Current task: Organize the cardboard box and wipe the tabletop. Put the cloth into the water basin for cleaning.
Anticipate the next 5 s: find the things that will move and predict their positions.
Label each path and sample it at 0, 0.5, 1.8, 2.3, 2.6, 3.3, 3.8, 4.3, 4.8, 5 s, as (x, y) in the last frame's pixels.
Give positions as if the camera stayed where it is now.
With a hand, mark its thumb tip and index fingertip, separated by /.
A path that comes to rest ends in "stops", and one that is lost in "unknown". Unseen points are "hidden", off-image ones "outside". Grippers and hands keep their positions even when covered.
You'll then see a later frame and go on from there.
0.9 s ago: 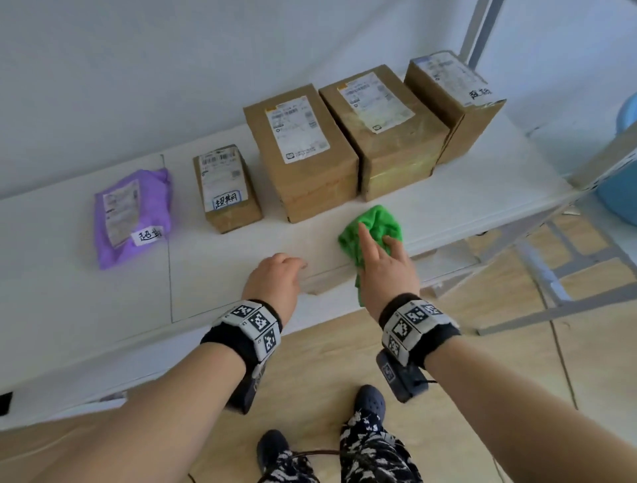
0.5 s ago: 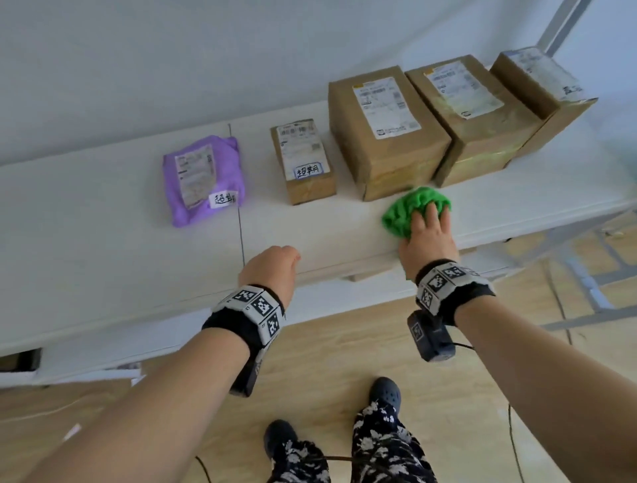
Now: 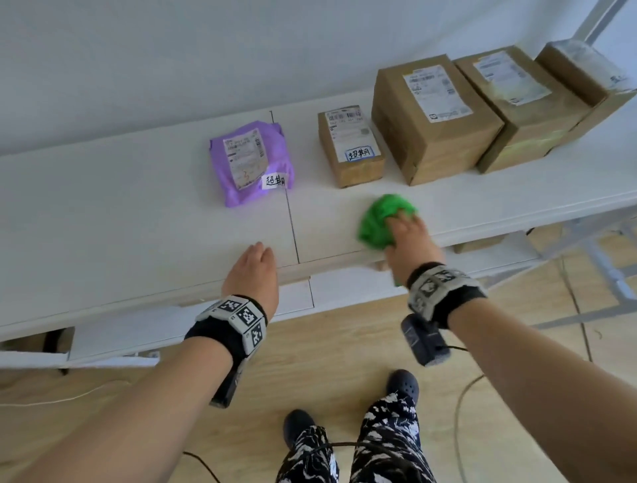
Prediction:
green cloth: (384, 220) (242, 265) (24, 290) outside (78, 299) (291, 262) (525, 239) outside outside outside
left hand: (268, 268)/(267, 243) (193, 301)/(189, 266) outside outside outside (217, 271)/(223, 236) (474, 234)/(489, 203) outside outside outside
right hand: (391, 244)/(385, 215) (258, 290)/(238, 261) (41, 320)/(14, 292) outside (100, 319)/(68, 299) (300, 272)/(288, 238) (542, 254)/(525, 210) outside outside outside

